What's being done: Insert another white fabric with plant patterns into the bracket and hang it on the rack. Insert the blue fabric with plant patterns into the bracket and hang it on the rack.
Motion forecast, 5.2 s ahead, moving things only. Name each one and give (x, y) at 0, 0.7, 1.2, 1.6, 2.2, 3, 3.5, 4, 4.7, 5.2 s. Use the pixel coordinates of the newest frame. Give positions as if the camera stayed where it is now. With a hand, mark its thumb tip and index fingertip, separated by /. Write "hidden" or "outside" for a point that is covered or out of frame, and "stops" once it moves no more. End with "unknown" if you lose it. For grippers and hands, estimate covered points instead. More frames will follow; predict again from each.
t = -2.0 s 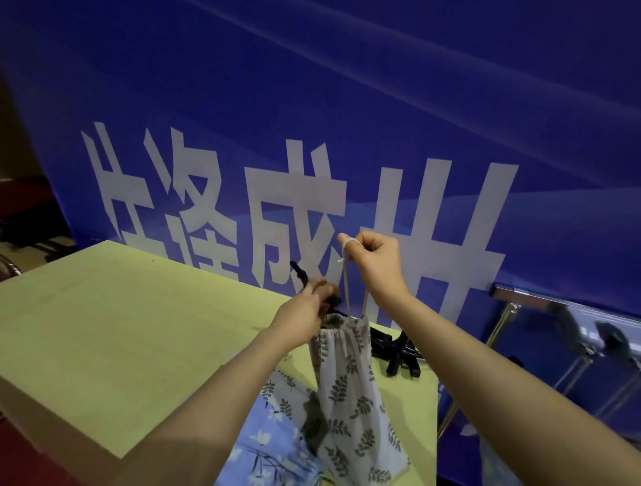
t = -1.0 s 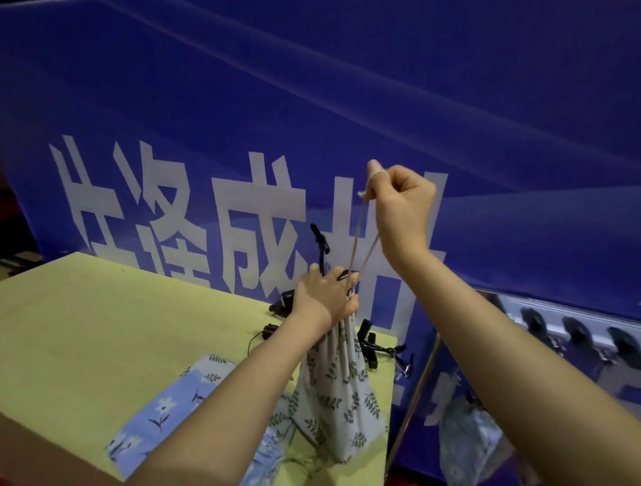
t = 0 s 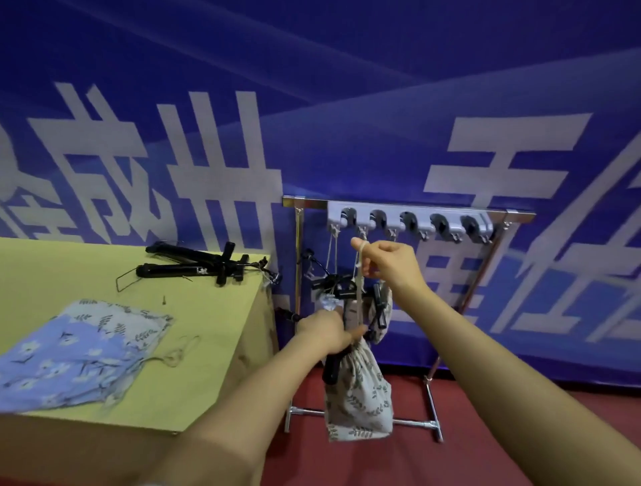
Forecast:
white leaf-print drawstring bag: (359, 393) (401, 387) (417, 342) (415, 329) (415, 327) (415, 327) hidden hidden hidden hidden
black hand pump: (335, 361) (392, 365) (428, 318) (429, 299) (421, 303) (421, 303) hidden hidden hidden hidden
blue floral drawstring bag: (60, 366) (60, 366) (60, 366) (60, 366) (60, 366) (60, 366) (58, 365) (52, 361) (60, 345) (71, 342)
left hand: (367, 325)/(336, 313) (406, 289)/(404, 292) (423, 249)/(426, 252) (415, 244)/(418, 247) (396, 261)/(403, 263) (214, 295)/(220, 296) (137, 364)/(118, 363) (124, 331)/(120, 328) (111, 312)/(116, 285) (116, 296)/(94, 270)
right hand: (353, 238)/(368, 258) (418, 272)/(418, 278) (440, 239)/(442, 245) (434, 234)/(429, 240) (414, 260)/(416, 268) (249, 290)/(244, 296) (154, 339)/(147, 341) (141, 325)/(143, 331) (159, 271)/(162, 278) (175, 287)/(172, 290)

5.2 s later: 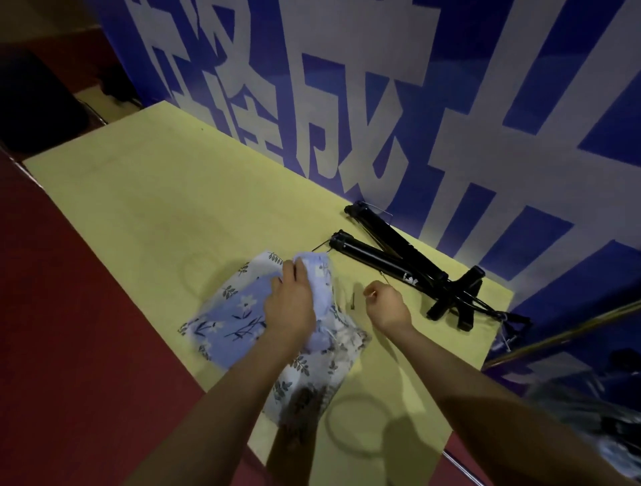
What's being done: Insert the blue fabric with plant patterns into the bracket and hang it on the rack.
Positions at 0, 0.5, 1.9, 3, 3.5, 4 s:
blue floral drawstring bag: (250, 316) (254, 308) (260, 283) (312, 270) (277, 289) (240, 309)
black hand pump: (399, 245) (399, 245) (399, 245) (392, 235) (403, 244) (370, 284)
left hand: (308, 300)/(294, 252) (310, 294)/(315, 276) (296, 253)/(309, 216) (326, 251)/(332, 228) (312, 246)/(319, 215) (283, 260)/(309, 220)
right hand: (371, 298)/(365, 297) (359, 302)/(365, 300) (326, 239)/(329, 244) (395, 249)/(411, 234) (395, 267)/(405, 249) (381, 293)/(376, 272)

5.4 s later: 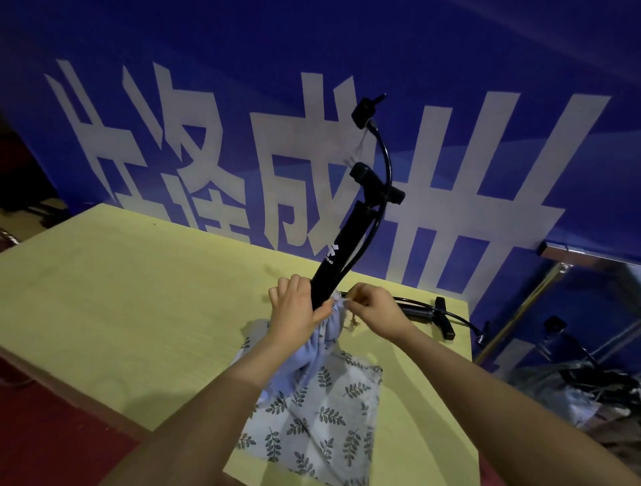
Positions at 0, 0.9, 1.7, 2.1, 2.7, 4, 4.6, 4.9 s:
blue floral drawstring bag: (306, 356) (297, 342) (313, 346) (308, 356) (315, 353) (310, 335) stops
black hand pump: (339, 256) (302, 234) (327, 266) (325, 280) (323, 292) (337, 272) stops
left hand: (328, 294)/(309, 288) (308, 278)/(290, 273) (301, 284)/(300, 261) (302, 284)/(295, 238) (310, 242)/(312, 231) (330, 251)/(335, 241) (327, 265)/(326, 262) (327, 236)/(325, 232)
right hand: (346, 301)/(347, 305) (321, 277)/(317, 275) (315, 276)/(329, 267) (312, 292)/(325, 285) (339, 300)/(327, 270) (394, 154)/(381, 192) (364, 160)/(353, 165) (340, 241)/(337, 220)

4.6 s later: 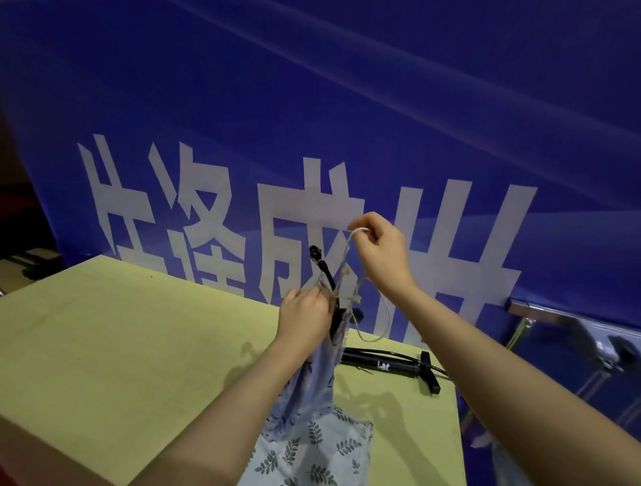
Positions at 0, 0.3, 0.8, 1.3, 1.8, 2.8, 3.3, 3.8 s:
blue floral drawstring bag: (309, 381) (306, 384) (308, 384) (339, 393) outside outside outside outside
black hand pump: (334, 323) (336, 323) (343, 320) (361, 304) (497, 332) outside outside outside
left hand: (324, 316)/(323, 313) (325, 289)/(322, 287) (349, 315)/(329, 305) (366, 300)/(355, 289) (556, 372)/(509, 352) outside outside outside
right hand: (356, 230)/(348, 234) (337, 294)/(334, 276) (369, 231)/(364, 245) (402, 201)/(400, 227) outside outside outside outside

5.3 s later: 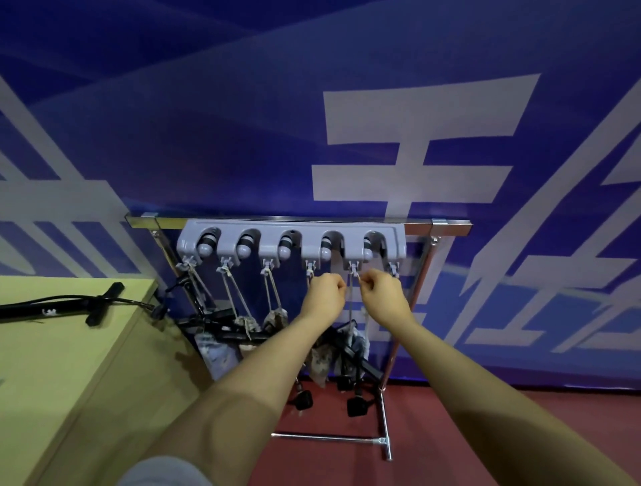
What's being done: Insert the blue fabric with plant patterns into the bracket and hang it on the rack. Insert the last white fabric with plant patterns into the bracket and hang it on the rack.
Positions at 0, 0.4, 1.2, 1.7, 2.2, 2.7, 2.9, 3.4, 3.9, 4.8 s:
blue floral drawstring bag: (353, 356) (342, 385) hidden hidden hidden hidden hidden hidden hidden hidden
black hand pump: (356, 359) (347, 346) (347, 346) hidden hidden hidden hidden hidden hidden hidden
white leaf-print drawstring bag: outside outside outside outside outside outside outside outside outside (24, 395)
black hand pump: (40, 311) (40, 311) (40, 311) (40, 311) (40, 311) (40, 311) (40, 311) (40, 311) (40, 311) (46, 298)
small metal inflation needle: hidden hidden (43, 321) (43, 321) (43, 321) (43, 321) (43, 321) (41, 323) (21, 314) hidden
left hand: (335, 289)/(342, 300) (291, 307)/(295, 306) outside outside outside outside outside outside outside outside
right hand: (364, 281)/(361, 291) (320, 317)/(317, 324) outside outside outside outside (16, 334)/(17, 336) (49, 324)/(55, 317) (27, 318)/(25, 321) (17, 300)/(32, 282)

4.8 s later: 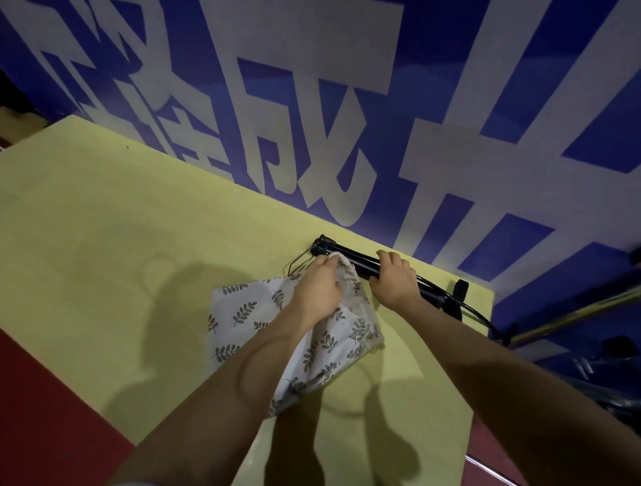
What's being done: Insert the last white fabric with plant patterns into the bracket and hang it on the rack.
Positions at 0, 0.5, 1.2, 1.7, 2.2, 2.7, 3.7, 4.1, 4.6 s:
white leaf-print drawstring bag: (295, 336) (297, 326) (285, 358) (298, 369) (308, 383) (316, 381) (302, 373) (310, 395) (306, 413)
black hand pump: (379, 270) (381, 276) (425, 265) (434, 295) (421, 314) (435, 298) (400, 218) (370, 204) (373, 212)
left hand: (332, 278)/(336, 251) (338, 281)/(344, 259) (322, 295)/(330, 266) (340, 306)/(363, 265) (332, 304)/(348, 251) (383, 338)/(390, 285) (370, 272)/(352, 264) (353, 279)/(333, 267) (336, 286)/(329, 256)
right hand: (373, 273)/(379, 251) (370, 279)/(379, 264) (412, 292)/(429, 266) (419, 327)/(438, 302) (423, 355)/(423, 322) (416, 316)/(403, 290) (372, 328)/(377, 332) (401, 288)/(377, 288) (343, 270)/(366, 235)

